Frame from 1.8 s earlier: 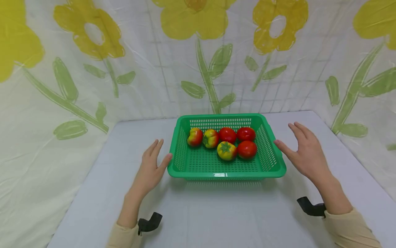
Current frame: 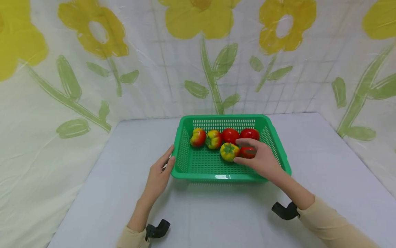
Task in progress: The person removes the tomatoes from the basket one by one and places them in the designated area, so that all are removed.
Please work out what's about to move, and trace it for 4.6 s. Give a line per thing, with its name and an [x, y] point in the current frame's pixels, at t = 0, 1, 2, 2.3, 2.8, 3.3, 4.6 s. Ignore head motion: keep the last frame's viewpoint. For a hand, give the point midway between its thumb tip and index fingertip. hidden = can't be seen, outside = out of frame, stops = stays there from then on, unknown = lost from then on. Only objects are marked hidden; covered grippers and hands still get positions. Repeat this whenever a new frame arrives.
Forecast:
yellow and red tomato: [230, 152] [229, 152] [225, 157] [225, 157] [224, 159] [224, 161] [224, 164]
right hand: [232, 151] [228, 150] [224, 156] [223, 157] [223, 159] [222, 161] [222, 164]

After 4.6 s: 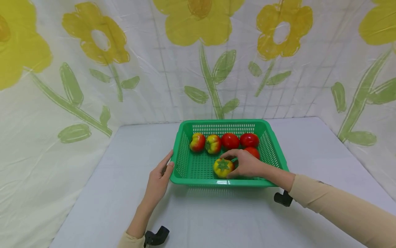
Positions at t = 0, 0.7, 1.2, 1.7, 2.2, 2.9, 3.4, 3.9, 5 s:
yellow and red tomato: [223, 168] [227, 161] [233, 161] [243, 161] [260, 153] [285, 145] [306, 146] [296, 153] [294, 153]
right hand: [221, 168] [225, 161] [232, 162] [243, 161] [260, 153] [286, 146] [305, 145] [295, 151] [293, 152]

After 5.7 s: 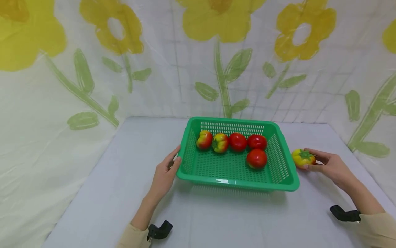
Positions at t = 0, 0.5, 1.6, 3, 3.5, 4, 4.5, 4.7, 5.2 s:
yellow and red tomato: [257, 159] [257, 159] [257, 159] [256, 159] [253, 161] [251, 165] [248, 169] stops
right hand: [302, 158] [303, 156] [301, 144] [251, 153] [248, 153] [245, 156] [243, 160] [242, 163] [241, 168]

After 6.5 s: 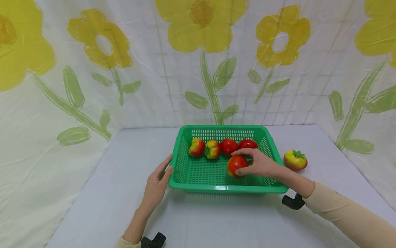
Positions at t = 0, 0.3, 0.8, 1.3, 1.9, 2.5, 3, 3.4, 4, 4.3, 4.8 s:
yellow and red tomato: [237, 166] [237, 165] [238, 162] [238, 159] [241, 156] [245, 155] [257, 151] [267, 149] [285, 148] [296, 147] [313, 149]
right hand: [231, 164] [231, 161] [233, 158] [234, 155] [237, 153] [241, 152] [254, 149] [263, 148] [282, 146] [293, 146] [309, 147]

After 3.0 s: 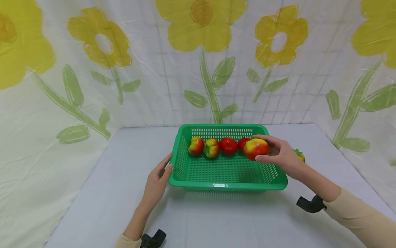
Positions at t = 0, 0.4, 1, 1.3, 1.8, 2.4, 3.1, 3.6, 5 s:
yellow and red tomato: [256, 149] [265, 147] [284, 146] [294, 145] [311, 147] [319, 150] [319, 153] [316, 153] [317, 161]
right hand: [253, 147] [262, 146] [281, 144] [291, 144] [307, 145] [314, 147] [313, 152] [311, 152] [315, 157]

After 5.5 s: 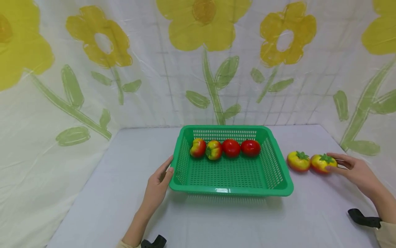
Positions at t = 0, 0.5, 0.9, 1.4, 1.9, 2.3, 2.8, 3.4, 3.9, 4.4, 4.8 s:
right hand: [323, 161] [323, 161] [323, 161] [323, 161] [323, 160] [324, 161] [323, 160] [328, 158] [342, 153] [319, 152] [299, 148]

